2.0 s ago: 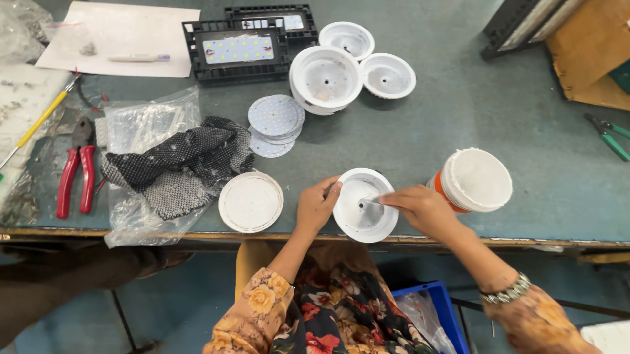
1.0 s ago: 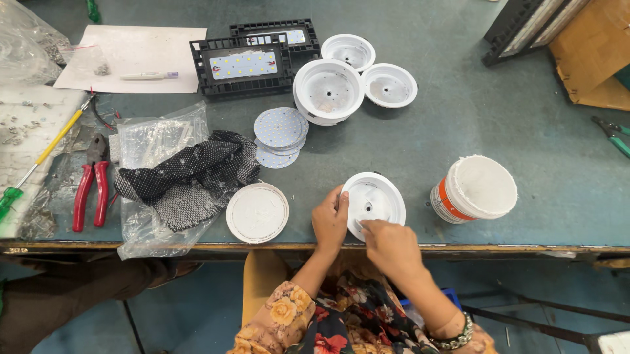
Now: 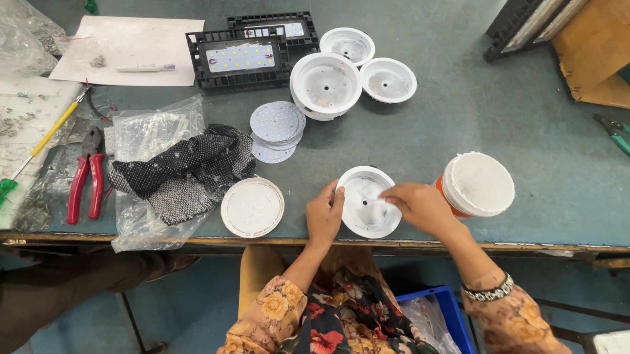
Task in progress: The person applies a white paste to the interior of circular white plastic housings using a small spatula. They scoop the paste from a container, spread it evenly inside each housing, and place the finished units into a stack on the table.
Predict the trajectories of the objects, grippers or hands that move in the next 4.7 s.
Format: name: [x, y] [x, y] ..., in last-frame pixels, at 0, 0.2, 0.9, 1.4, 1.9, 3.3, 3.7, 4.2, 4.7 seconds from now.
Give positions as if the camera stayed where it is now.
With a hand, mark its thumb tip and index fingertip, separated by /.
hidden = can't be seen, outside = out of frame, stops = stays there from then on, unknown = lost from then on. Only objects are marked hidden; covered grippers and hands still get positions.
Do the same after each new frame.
small flat metal spatula: [378, 202] [383, 186] [494, 175] [479, 187] [482, 192] [445, 256] [427, 240] [443, 231] [424, 220]
round LED circuit board: [276, 121] [276, 121] [272, 122] [341, 173] [440, 210] [415, 226] [415, 239] [420, 247] [415, 250]
left hand: [342, 189]/[340, 181] [342, 189]/[338, 181] [285, 139]/[259, 105] [327, 174]/[336, 140] [418, 192]/[430, 191] [371, 197]/[417, 195] [382, 229]/[406, 191] [399, 267]/[406, 194] [400, 275]/[405, 197]
right hand: [390, 202]/[382, 197] [387, 188]/[385, 179] [506, 174]/[498, 166] [476, 184]/[469, 179] [479, 187]/[469, 184] [468, 266]/[464, 257] [459, 254]/[446, 239] [467, 239]/[460, 228] [447, 231]/[440, 219]

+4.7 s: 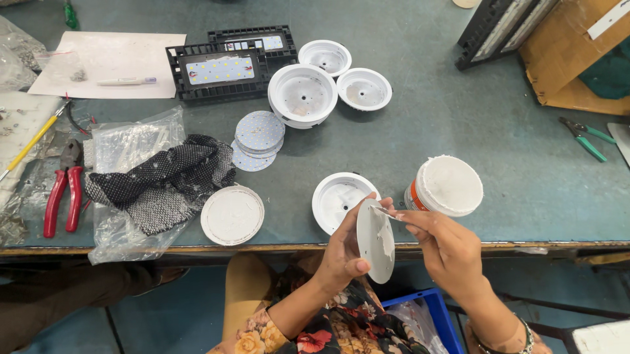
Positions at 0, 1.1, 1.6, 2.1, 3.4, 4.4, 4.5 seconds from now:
small flat metal spatula: [391, 214] [399, 220] [387, 221] [371, 248] [366, 243] [367, 257] [369, 260]
round LED circuit board: [375, 240] [370, 234] [365, 225] [356, 218] [348, 228] [337, 217] [336, 216]
left hand: [364, 266]/[374, 194] [368, 269]/[364, 187] [369, 260]/[355, 181] [342, 236]/[350, 178] [317, 228]/[359, 189] [315, 231]/[333, 178] [316, 236]/[328, 178]
right hand: [412, 224]/[405, 213] [414, 226]/[408, 214] [397, 224]/[391, 212] [399, 263]/[391, 254] [396, 258]/[384, 249] [395, 273]/[386, 265] [398, 274]/[389, 267]

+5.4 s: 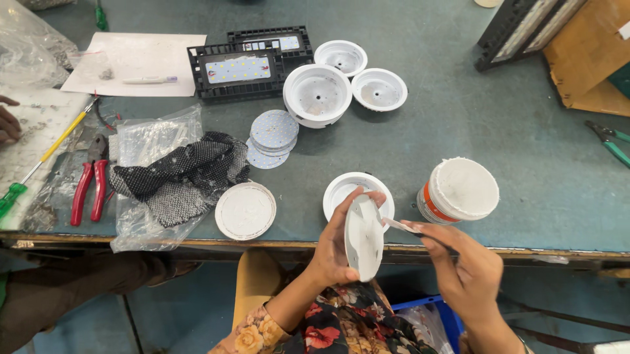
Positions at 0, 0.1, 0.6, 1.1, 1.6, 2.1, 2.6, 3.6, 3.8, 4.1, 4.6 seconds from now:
small flat metal spatula: [406, 228] [407, 226] [378, 228] [381, 236] [363, 243] [440, 247] [484, 242] [494, 250] [434, 231] [377, 208] [357, 198]
round white plastic housing: [357, 203] [357, 203] [357, 203] [357, 203] [357, 203] [357, 203] [364, 203] [468, 115] stops
round LED circuit board: [364, 237] [368, 241] [367, 237] [360, 234] [355, 228] [375, 195] [361, 204] [467, 116] stops
round white plastic housing: [379, 89] [379, 89] [379, 89] [379, 89] [379, 89] [379, 89] [379, 89] [381, 130] [374, 186] [361, 214] [356, 208]
left hand: [353, 277]/[359, 187] [364, 286]/[366, 191] [370, 283]/[362, 192] [361, 277]/[354, 188] [349, 266]/[346, 180] [378, 228]/[387, 171] [336, 205]/[325, 183] [372, 166]/[373, 155] [370, 225]/[371, 209] [335, 198]/[324, 184] [340, 194]/[339, 187]
right hand: [426, 238]/[422, 226] [421, 232]/[419, 219] [398, 239]/[395, 227] [399, 247]/[396, 235] [392, 258]/[384, 248] [457, 260]/[460, 248] [508, 251]/[500, 240] [516, 256]/[507, 241] [455, 235]/[449, 223] [378, 212]/[377, 203] [360, 220]/[354, 203]

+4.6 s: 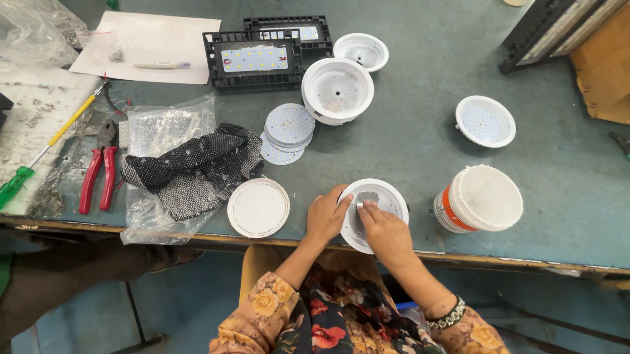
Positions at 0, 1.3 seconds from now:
small flat metal spatula: [367, 201] [379, 218]
right hand: [369, 223]/[364, 206] [398, 232]/[384, 220]

